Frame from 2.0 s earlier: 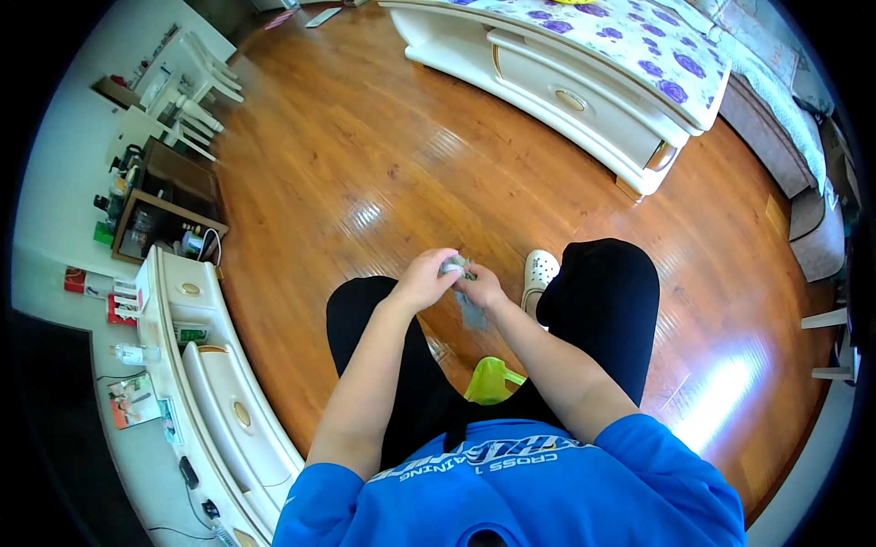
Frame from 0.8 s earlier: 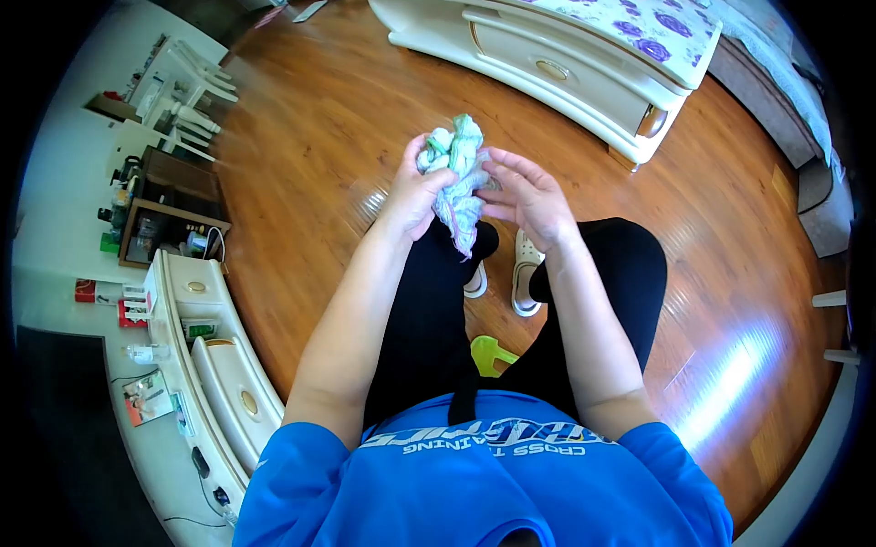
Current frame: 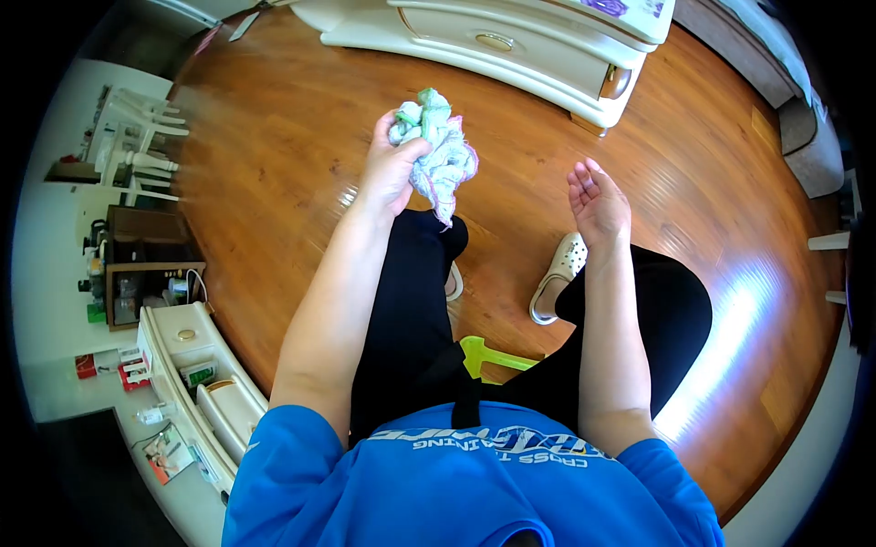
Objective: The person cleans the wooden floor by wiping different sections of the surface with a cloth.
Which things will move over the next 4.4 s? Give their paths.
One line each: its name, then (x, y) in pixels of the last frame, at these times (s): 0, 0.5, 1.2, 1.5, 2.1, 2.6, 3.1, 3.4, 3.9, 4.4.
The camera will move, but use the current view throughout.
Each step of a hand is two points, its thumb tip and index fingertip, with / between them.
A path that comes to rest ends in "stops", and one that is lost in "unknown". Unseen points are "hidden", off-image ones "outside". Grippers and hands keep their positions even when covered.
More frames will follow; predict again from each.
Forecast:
pale green and white cloth: (437, 149) (522, 143) (488, 163) (494, 179) (504, 186) (498, 213) (469, 170) (443, 162) (391, 138) (496, 144)
left hand: (431, 144)/(410, 109) (531, 139)/(512, 99) (508, 194)/(518, 144) (507, 221)/(506, 196) (500, 220)/(493, 200) (429, 205)/(436, 180) (421, 171)/(424, 166) (454, 181)/(465, 164) (403, 141)/(397, 130) (500, 155)/(509, 144)
right hand: (594, 166)/(585, 160) (656, 162)/(645, 155) (510, 146)/(493, 152) (508, 180)/(494, 185) (511, 184)/(498, 187) (503, 187)/(496, 196) (479, 180)/(487, 163) (467, 165)/(465, 156) (497, 175)/(511, 156) (504, 185)/(511, 163)

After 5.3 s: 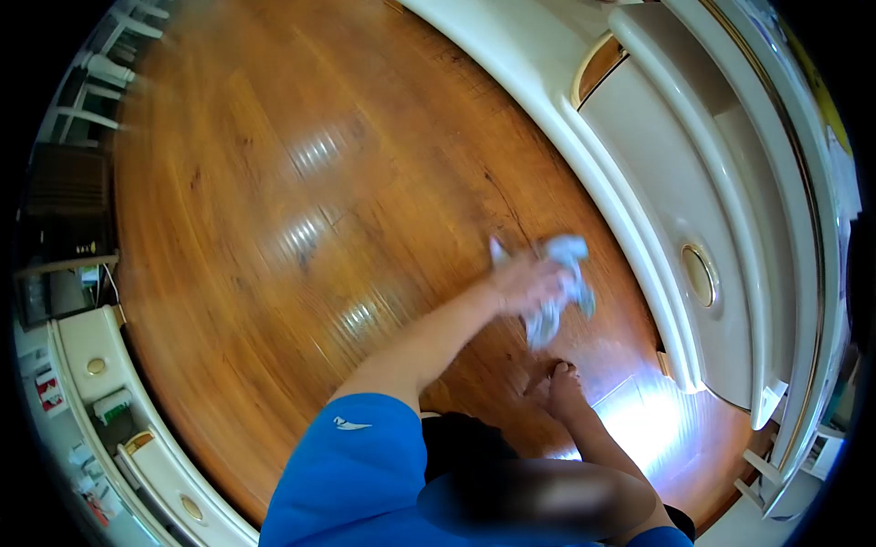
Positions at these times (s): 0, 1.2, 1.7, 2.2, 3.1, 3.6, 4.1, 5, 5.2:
pale green and white cloth: (550, 286) (406, 203) (470, 201) (562, 302) (594, 308) (485, 131) (630, 234) (501, 166) (367, 182)
left hand: (543, 298)/(565, 294) (429, 226)/(421, 201) (473, 225)/(479, 198) (555, 336)/(567, 317) (584, 321)/(595, 320) (488, 119)/(473, 103) (653, 268)/(645, 228) (525, 205)/(511, 165) (403, 208)/(381, 174)
right hand: (532, 404)/(558, 365) (520, 408)/(565, 362) (455, 347)/(453, 293) (500, 332)/(525, 290) (522, 391)/(535, 336) (520, 400)/(531, 336) (517, 391)/(526, 337) (530, 411)/(521, 376) (522, 414)/(518, 377)

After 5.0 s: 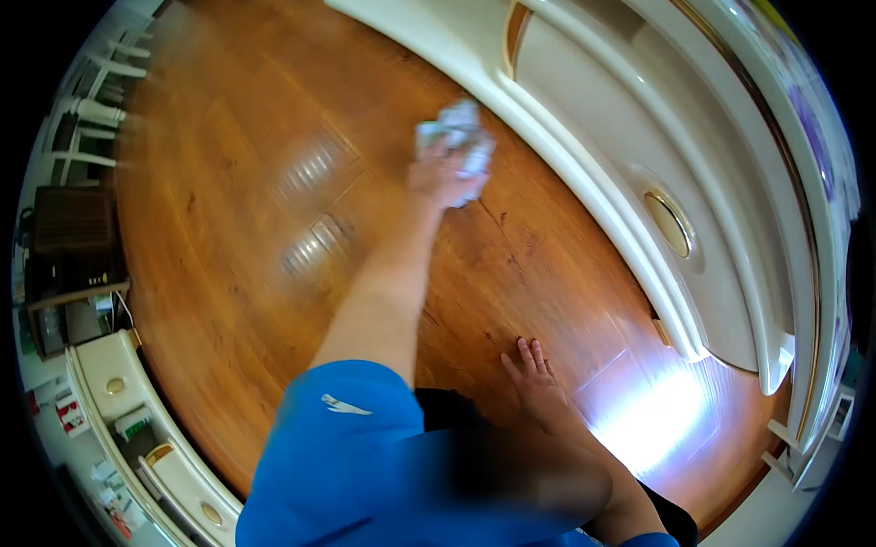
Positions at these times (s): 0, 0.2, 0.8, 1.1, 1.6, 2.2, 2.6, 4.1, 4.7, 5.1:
pale green and white cloth: (456, 150) (336, 185) (436, 244) (295, 188) (411, 308) (389, 298) (343, 281) (315, 281) (247, 276) (345, 333)
left hand: (484, 183)/(468, 148) (371, 204)/(349, 176) (447, 294)/(444, 251) (327, 197)/(300, 183) (414, 362)/(416, 323) (417, 356)/(410, 321) (364, 317)/(345, 283) (342, 298)/(330, 276) (270, 280)/(253, 269) (370, 354)/(356, 331)
right hand: (520, 392)/(505, 356) (511, 395)/(503, 357) (511, 384)/(517, 326) stops

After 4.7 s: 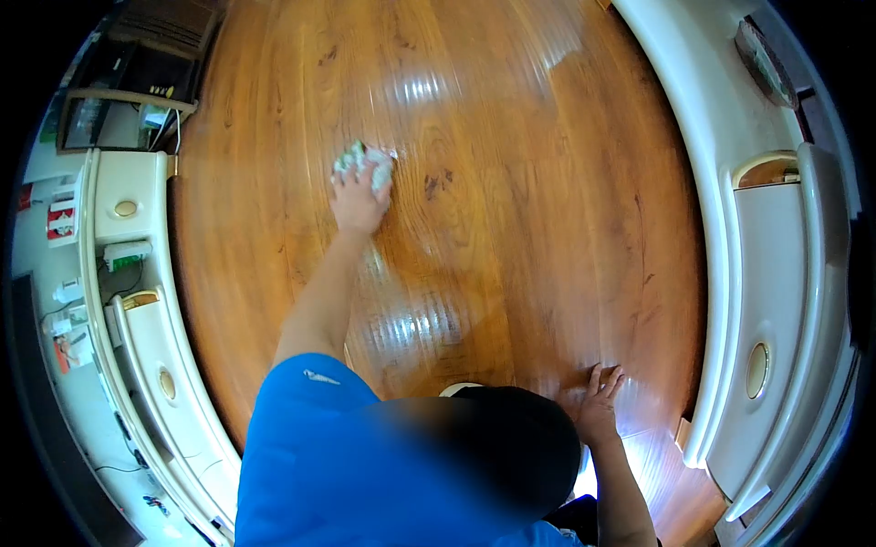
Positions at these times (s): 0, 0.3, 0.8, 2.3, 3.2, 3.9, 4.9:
pale green and white cloth: (364, 170) (451, 291) (338, 190) (477, 145) (543, 163) (601, 256) (642, 219)
left hand: (390, 189)/(375, 166) (465, 325)/(466, 296) (362, 202)/(341, 180) (502, 175)/(500, 140) (571, 192)/(566, 158) (455, 240)/(444, 200) (455, 244)/(441, 202)
right hand: (574, 407)/(592, 372) (562, 406)/(590, 374) (562, 408)/(589, 376) (559, 406)/(587, 367) (556, 407)/(596, 371) (578, 296)/(586, 245) (619, 225)/(647, 197)

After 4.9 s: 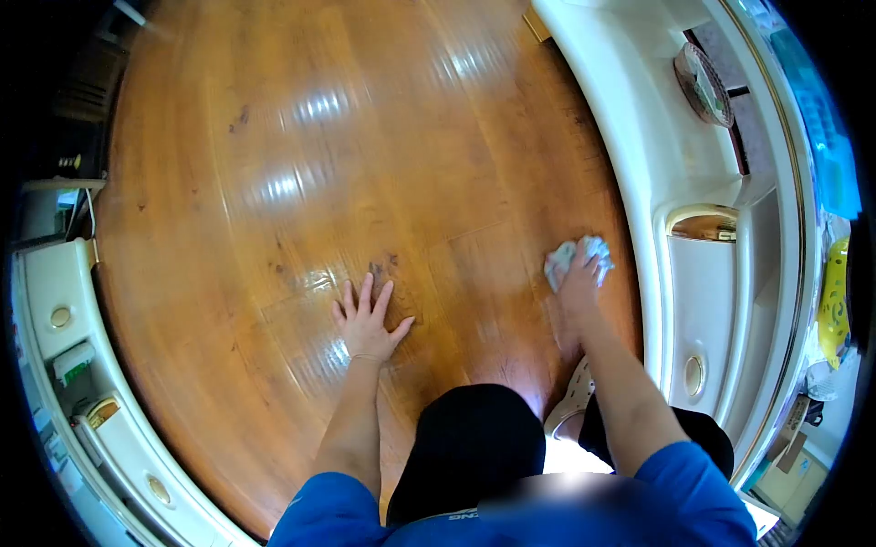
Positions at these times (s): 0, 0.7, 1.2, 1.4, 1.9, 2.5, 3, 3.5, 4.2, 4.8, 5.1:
pale green and white cloth: (578, 261) (583, 199) (580, 200) (584, 201) (526, 222) (546, 225) (486, 68) (539, 76) (546, 205) (468, 206) (424, 162)
left hand: (408, 320)/(388, 283) (396, 375)/(367, 338) (316, 336)/(298, 324) (385, 306)/(372, 273) (373, 262)/(394, 196) (373, 261)/(392, 195) (367, 262)/(392, 200) (367, 260)/(395, 200) (364, 258)/(389, 192) (359, 267)/(364, 224) (348, 274)/(355, 231)
right hand: (556, 269)/(581, 240) (558, 214)/(575, 174) (555, 217)/(575, 179) (556, 217)/(576, 177) (502, 263)/(514, 207) (520, 235)/(558, 204) (459, 97)/(467, 62) (520, 77)/(539, 57) (528, 225)/(543, 187) (480, 249)/(452, 223) (437, 186)/(412, 175)

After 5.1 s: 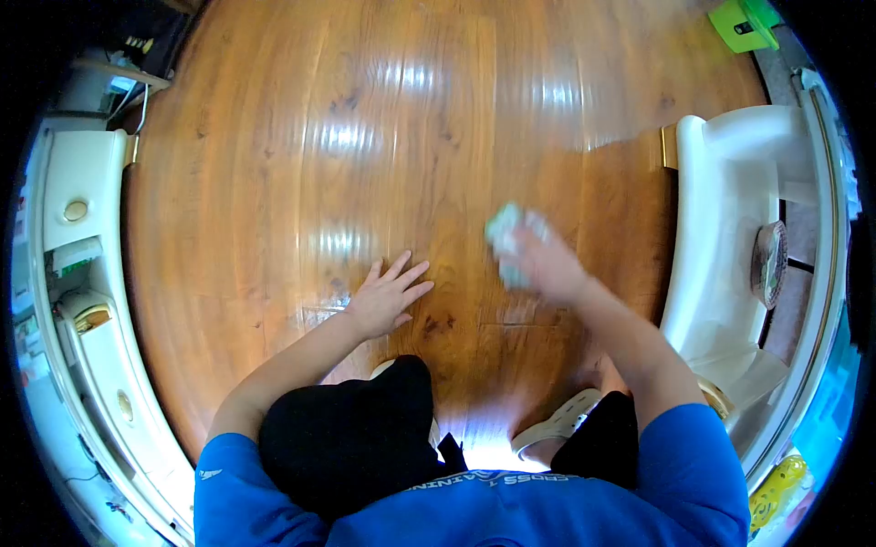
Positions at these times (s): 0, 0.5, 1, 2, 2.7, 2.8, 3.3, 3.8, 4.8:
pale green and white cloth: (516, 243) (479, 350) (465, 240) (425, 295) (404, 262) (398, 205) (409, 311) (434, 353) (512, 177)
left hand: (406, 319)/(428, 284) (416, 343)/(446, 310) (401, 324)/(434, 289) (380, 318)/(391, 253) (372, 320)/(372, 241) (371, 319)/(373, 239) (371, 321)/(373, 242) (371, 321)/(372, 240) (380, 331)/(425, 281)
right hand: (517, 271)/(501, 252) (489, 369)/(472, 358) (460, 276)/(444, 248) (435, 317)/(417, 303) (415, 285)/(392, 278) (405, 244)/(384, 216) (426, 326)/(411, 327) (440, 346)/(431, 332) (509, 205)/(498, 178)

